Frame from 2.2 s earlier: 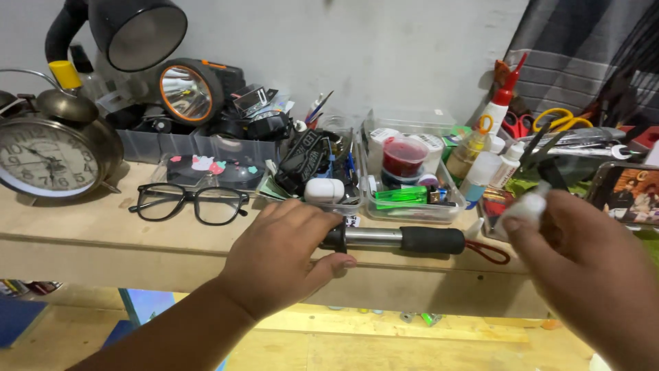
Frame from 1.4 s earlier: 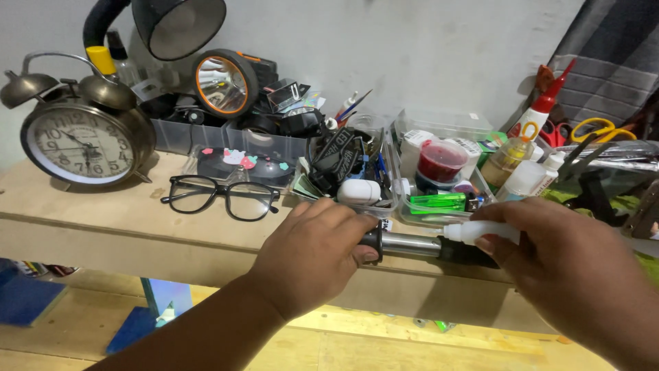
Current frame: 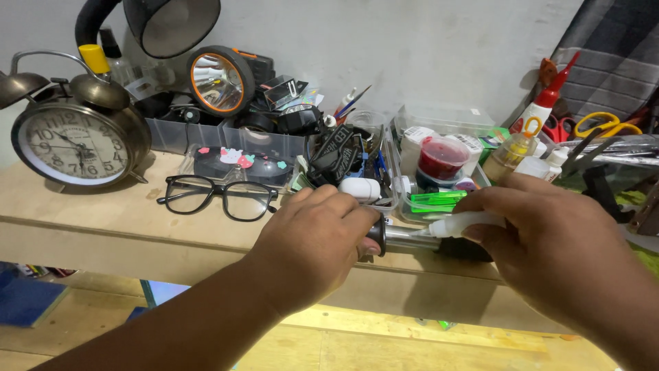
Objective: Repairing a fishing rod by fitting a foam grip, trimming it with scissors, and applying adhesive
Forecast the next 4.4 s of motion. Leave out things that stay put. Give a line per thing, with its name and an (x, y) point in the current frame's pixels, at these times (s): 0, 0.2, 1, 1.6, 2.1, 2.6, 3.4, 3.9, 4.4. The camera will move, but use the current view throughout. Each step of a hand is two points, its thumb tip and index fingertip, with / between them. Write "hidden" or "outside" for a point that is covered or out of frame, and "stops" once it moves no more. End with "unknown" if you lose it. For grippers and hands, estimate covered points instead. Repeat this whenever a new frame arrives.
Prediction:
small white glue bottle: (465, 225) (464, 221) (456, 221) (479, 225) (478, 224) (460, 222) (476, 226) (480, 226) (492, 229)
left hand: (374, 246)/(374, 219) (374, 246)/(373, 220) (374, 247)/(373, 222) (372, 247)/(365, 219) (372, 248)/(365, 223) (368, 246)/(363, 227) (356, 236)/(351, 235) (359, 232)/(361, 231) (368, 230)/(355, 235)
right hand: (486, 242)/(468, 218) (484, 238)/(471, 213) (475, 236)/(460, 214) (501, 247)/(483, 221) (499, 242)/(483, 217) (482, 241)/(463, 215) (494, 247)/(476, 224) (500, 247)/(482, 223) (514, 247)/(491, 222)

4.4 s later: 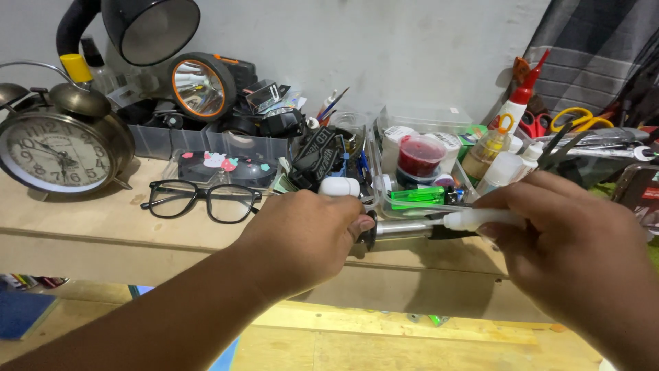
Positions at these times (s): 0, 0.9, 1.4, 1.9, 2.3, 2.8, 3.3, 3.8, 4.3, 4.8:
small white glue bottle: (482, 220) (470, 229) (462, 233) (467, 229) (472, 232) (593, 206) (581, 226) (539, 231) (562, 218) (562, 218)
left hand: (360, 226)/(348, 232) (380, 254)/(347, 241) (387, 251)/(348, 241) (377, 234)/(343, 242) (372, 229)/(340, 243) (372, 227)/(337, 240) (373, 222)/(338, 233) (379, 262)/(342, 238) (371, 261)/(342, 235) (368, 260)/(337, 235)
right hand: (504, 237)/(481, 213) (487, 249)/(471, 222) (481, 250)/(464, 228) (488, 248)/(472, 226) (487, 253)/(475, 233) (600, 213)/(582, 185) (580, 232)/(574, 204) (536, 245)/(540, 236) (506, 263)/(486, 195) (469, 256)/(456, 207)

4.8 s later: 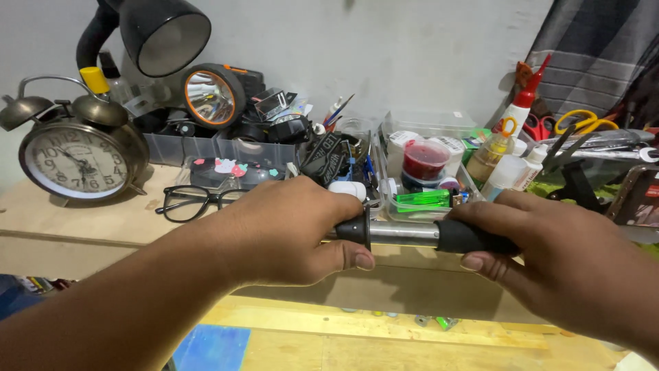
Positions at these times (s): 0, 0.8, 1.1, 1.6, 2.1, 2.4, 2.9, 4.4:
metal fish lip gripper with black foam grip and red cord: (399, 233) (391, 241) (399, 248) (396, 238) (401, 236) (397, 246) (395, 230) (399, 221)
left hand: (370, 264)/(340, 241) (357, 270)/(329, 252) (374, 280)/(349, 257) (387, 276)/(346, 249) (388, 273)/(355, 252) (390, 289)/(349, 251) (383, 265)/(346, 236) (375, 249)/(351, 229)
right hand: (471, 263)/(457, 216) (512, 289)/(479, 244) (497, 292)/(460, 242) (483, 280)/(486, 261) (510, 278)/(482, 245) (482, 289)/(462, 263) (488, 271)/(454, 226) (490, 268)/(442, 228)

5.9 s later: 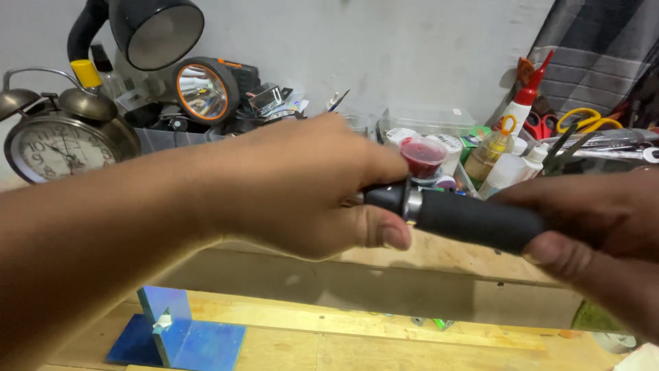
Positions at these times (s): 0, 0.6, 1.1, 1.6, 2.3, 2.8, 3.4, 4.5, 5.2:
metal fish lip gripper with black foam grip and red cord: (418, 205) (441, 223) (453, 234) (462, 245) (447, 245) (428, 230) (420, 227) (421, 228) (404, 227)
left hand: (400, 243)/(368, 224) (398, 240)/(374, 231) (420, 242)/(379, 235) (409, 250)/(379, 238) (406, 253)/(398, 230) (394, 241)/(385, 216) (387, 237)/(387, 206) (388, 237)/(383, 213) (373, 239)/(375, 209)
right hand: (525, 245)/(487, 221) (508, 269)/(493, 242) (496, 275)/(500, 262) (500, 284)/(503, 270) (476, 281)/(486, 261) (474, 261)/(460, 221) (509, 238)/(505, 213) (636, 192)/(655, 210) outside

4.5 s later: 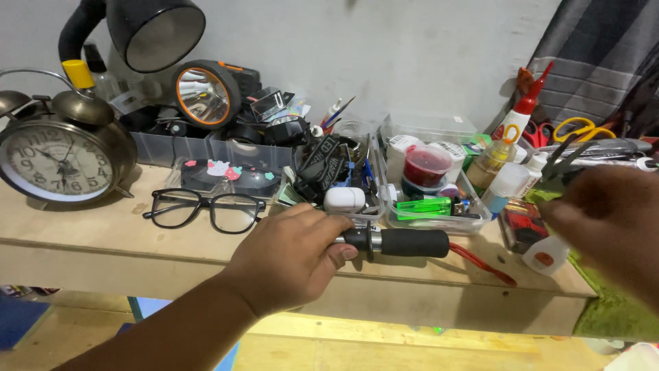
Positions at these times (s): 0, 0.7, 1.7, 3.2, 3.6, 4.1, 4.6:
metal fish lip gripper with black foam grip and red cord: (377, 241) (364, 240) (369, 240) (364, 232) (365, 230) (414, 278) outside
small white glue bottle: (546, 255) (557, 250) (573, 250) hidden (489, 133) (489, 133) hidden
left hand: (349, 249)/(347, 227) (337, 250)/(340, 224) (344, 253)/(346, 227) (342, 242)/(345, 217) (341, 241)/(343, 216) (377, 297)/(384, 255) outside
right hand: (550, 211)/(564, 225) (569, 225)/(571, 219) (566, 222)/(565, 226) (489, 126)/(474, 129) (523, 90)/(515, 89) (526, 301)/(500, 245) outside

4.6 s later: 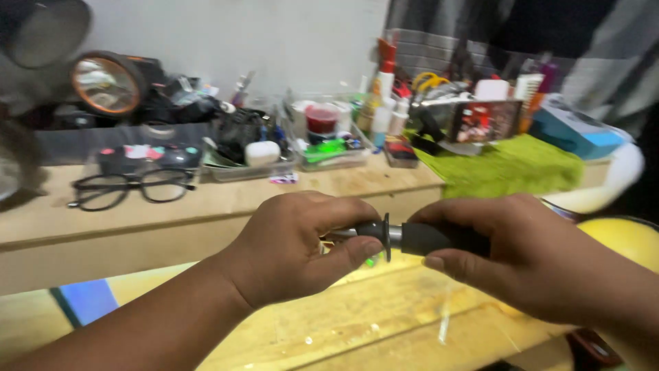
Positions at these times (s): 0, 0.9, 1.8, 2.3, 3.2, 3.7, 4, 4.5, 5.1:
metal fish lip gripper with black foam grip and red cord: (396, 236) outside outside outside outside outside outside outside outside
left hand: (367, 248)/(372, 226) outside outside outside outside outside outside outside outside
right hand: (443, 264)/(419, 239) outside outside outside outside outside outside outside outside

